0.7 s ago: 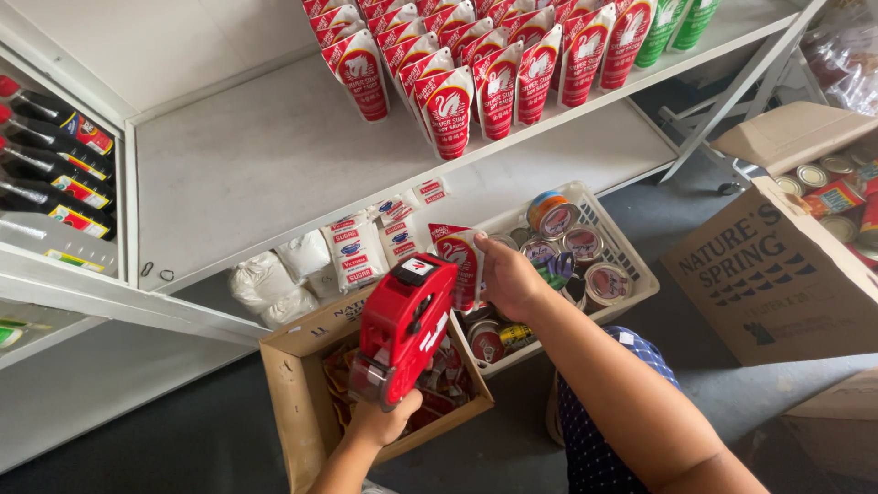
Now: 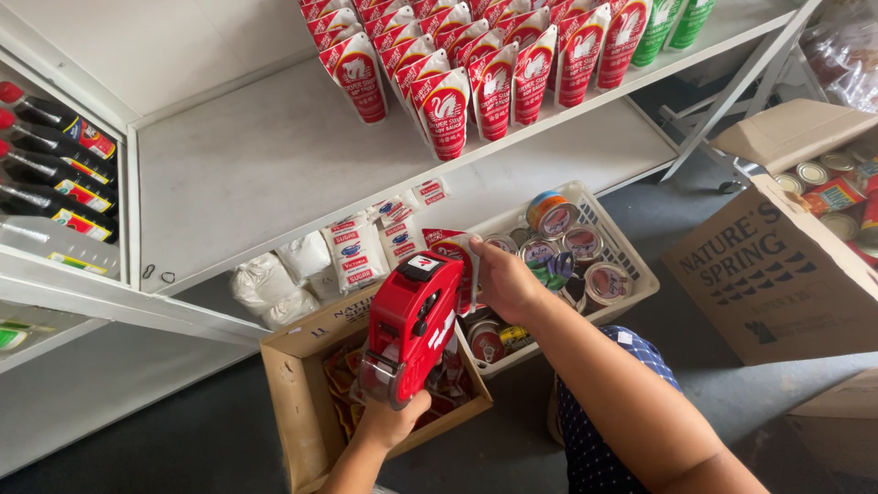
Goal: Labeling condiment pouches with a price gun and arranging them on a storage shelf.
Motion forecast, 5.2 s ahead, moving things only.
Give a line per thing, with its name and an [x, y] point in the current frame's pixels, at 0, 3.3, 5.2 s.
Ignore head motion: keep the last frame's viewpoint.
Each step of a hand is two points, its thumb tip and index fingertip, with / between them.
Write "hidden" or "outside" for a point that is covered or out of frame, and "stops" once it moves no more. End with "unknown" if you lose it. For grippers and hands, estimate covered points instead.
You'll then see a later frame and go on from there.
red price gun: [410, 327] [341, 327] [294, 395]
red soy sauce pouch: [456, 263] [383, 96] [367, 94]
left hand: [424, 392]/[436, 359] [368, 418]/[376, 392] outside/[327, 463]
right hand: [476, 240]/[445, 251] [373, 163]/[387, 148] [375, 342]/[379, 339]

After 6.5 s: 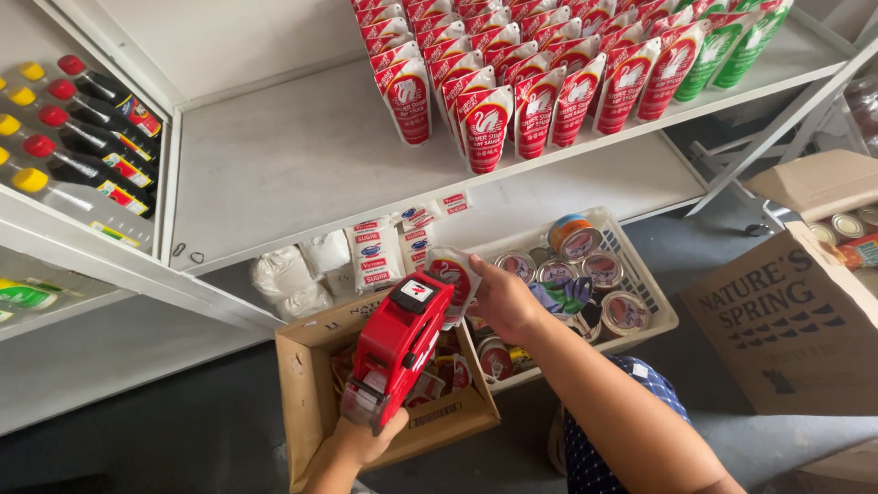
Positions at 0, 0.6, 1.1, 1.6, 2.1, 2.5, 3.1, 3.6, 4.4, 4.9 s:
red price gun: [398, 346] [412, 349] [417, 368] [444, 352] [450, 368] [419, 367] [382, 337] [362, 333] [351, 325] [352, 321]
red soy sauce pouch: [451, 284] [463, 281] [515, 289] [506, 304] [507, 301] [502, 284] [444, 329] [433, 351] [421, 144] [425, 135]
left hand: [402, 410]/[403, 399] [419, 411]/[423, 394] [424, 431]/[441, 389] [438, 432]/[443, 418] [428, 458]/[448, 423] [414, 461]/[439, 421] [411, 421]/[418, 366] [400, 410]/[404, 358] [384, 393]/[389, 347] [383, 390]/[382, 335]
right hand: [477, 259]/[448, 263] [485, 255]/[454, 260] [514, 220]/[491, 241] [491, 236]/[437, 276] [498, 241]/[471, 297] [523, 217]/[487, 249] [442, 266]/[398, 296] [416, 293]/[394, 318] [421, 111]/[414, 104] [439, 92]/[439, 86]

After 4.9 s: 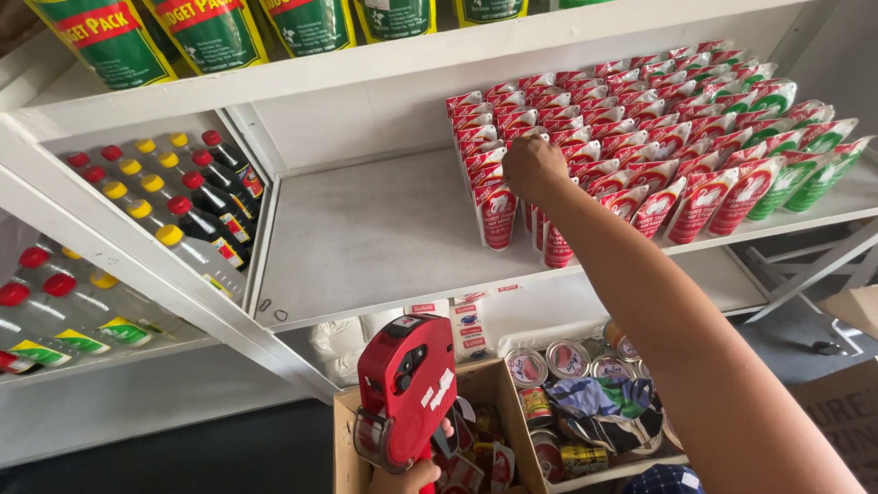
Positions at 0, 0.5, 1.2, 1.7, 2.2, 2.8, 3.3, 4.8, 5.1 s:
red price gun: [407, 388] [407, 387] [401, 388] [392, 388] [391, 395] [419, 418] [401, 402] [444, 367] [447, 369]
left hand: [430, 470]/[435, 408] [429, 471]/[441, 416] [423, 472]/[432, 415] [418, 469]/[426, 418] [409, 475]/[416, 430] [419, 474]/[412, 468] [412, 477]/[407, 474] [495, 425]/[470, 401] [501, 429]/[480, 411]
right hand: [515, 177]/[514, 172] [519, 173]/[519, 163] [494, 264]/[486, 251] [484, 268]/[487, 253] [463, 426]/[456, 406] [422, 409]/[424, 393] [433, 412]/[432, 397] [507, 394]/[486, 393] [504, 395]/[492, 413]

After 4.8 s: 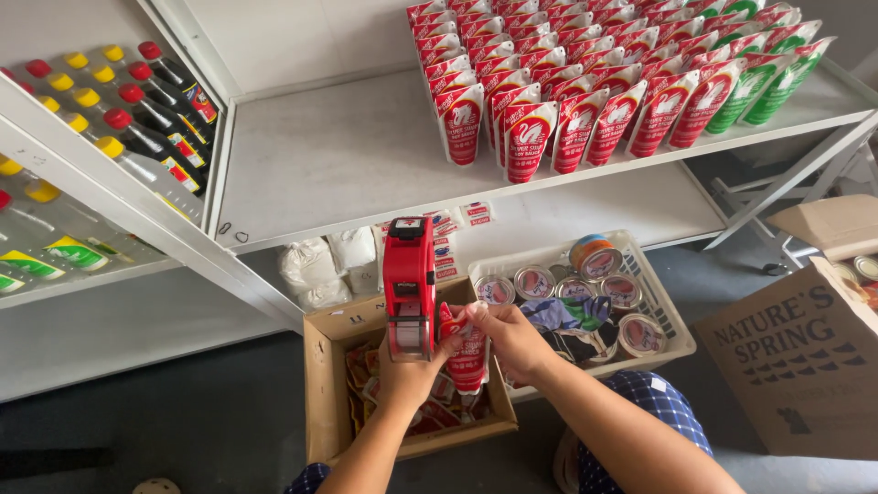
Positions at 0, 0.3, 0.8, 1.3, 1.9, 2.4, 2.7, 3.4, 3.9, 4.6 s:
red price gun: [410, 285] [412, 287] [406, 286] [383, 288] [420, 331] [442, 330] [441, 334] [404, 316] [381, 308] [390, 308]
red soy sauce pouch: [465, 349] [467, 344] [467, 346] [480, 295] [503, 275] [501, 273] [506, 270] [510, 266] [458, 160] [473, 141]
left hand: [459, 335]/[436, 317] [464, 338]/[445, 325] [461, 340]/[444, 333] [422, 334]/[415, 318] [428, 384]/[423, 356] [446, 384]/[444, 372] [444, 390]/[444, 367] [426, 378]/[426, 354] [405, 361]/[404, 340] [410, 366]/[407, 347]
right hand: [471, 310]/[452, 312] [468, 312]/[457, 329] [456, 338]/[450, 338] [512, 267]/[479, 273] [536, 245]/[501, 247] [525, 255]/[493, 263] [533, 252]/[500, 260] [508, 232]/[504, 231] [468, 126]/[463, 123] [438, 201]/[448, 165]

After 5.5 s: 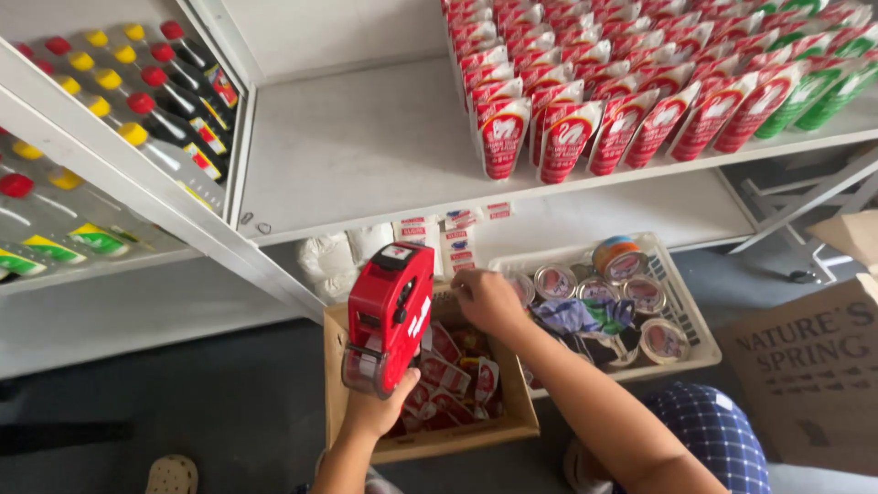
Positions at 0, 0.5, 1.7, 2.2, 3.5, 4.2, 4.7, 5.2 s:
red price gun: [391, 316] [404, 314] [316, 315] [408, 323] [496, 320] [455, 322] [426, 306] [422, 315]
red soy sauce pouch: hidden hidden [452, 338] [528, 328] [575, 280] [572, 275] [514, 154] [503, 148]
left hand: [415, 374]/[412, 349] [420, 368]/[413, 368] [378, 367]/[370, 337] [447, 384]/[445, 355] [499, 383]/[496, 376] [473, 392]/[477, 370] [446, 373]/[447, 352] [445, 379]/[444, 361]
right hand: [459, 284]/[459, 280] [422, 355]/[425, 349] [455, 290]/[428, 312] [516, 293]/[503, 285] [574, 257]/[531, 253] [579, 228]/[553, 228] [527, 122]/[516, 127] [514, 121]/[509, 116]

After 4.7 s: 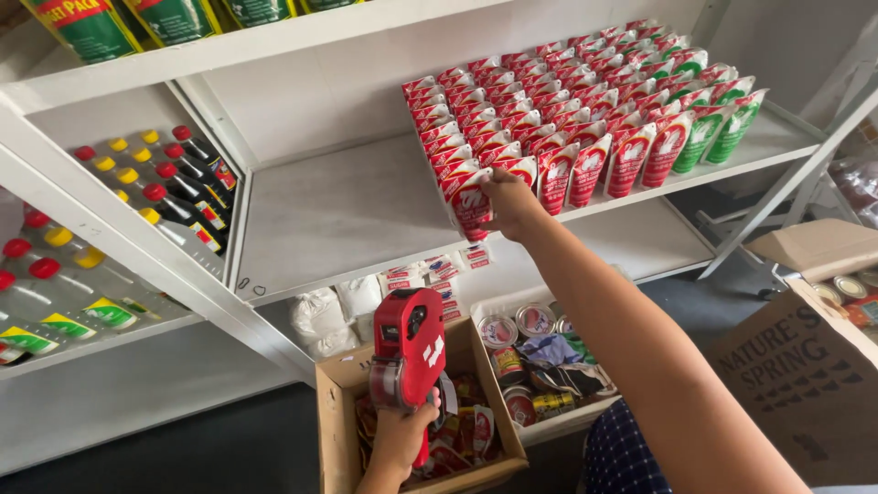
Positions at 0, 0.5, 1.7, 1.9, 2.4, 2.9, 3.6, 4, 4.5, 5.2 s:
red price gun: [409, 347] [406, 356] [402, 356] [400, 356] [400, 356] [397, 353] [395, 349] [399, 347] [398, 363] [381, 369]
left hand: [433, 409]/[432, 389] [432, 415]/[429, 398] [429, 419]/[429, 398] [426, 417]/[428, 397] [427, 418]/[427, 396] [425, 416]/[426, 395] [425, 415]/[431, 377] [423, 416]/[427, 380] [408, 423]/[406, 406] [392, 425]/[387, 419]
right hand: [482, 179]/[474, 183] [473, 178]/[469, 175] [475, 233]/[477, 217] [477, 230]/[476, 222] [467, 237]/[481, 230] [462, 241]/[483, 242] [500, 310]/[503, 305] [530, 363]/[534, 356] [451, 431]/[441, 425] [434, 433]/[430, 422]

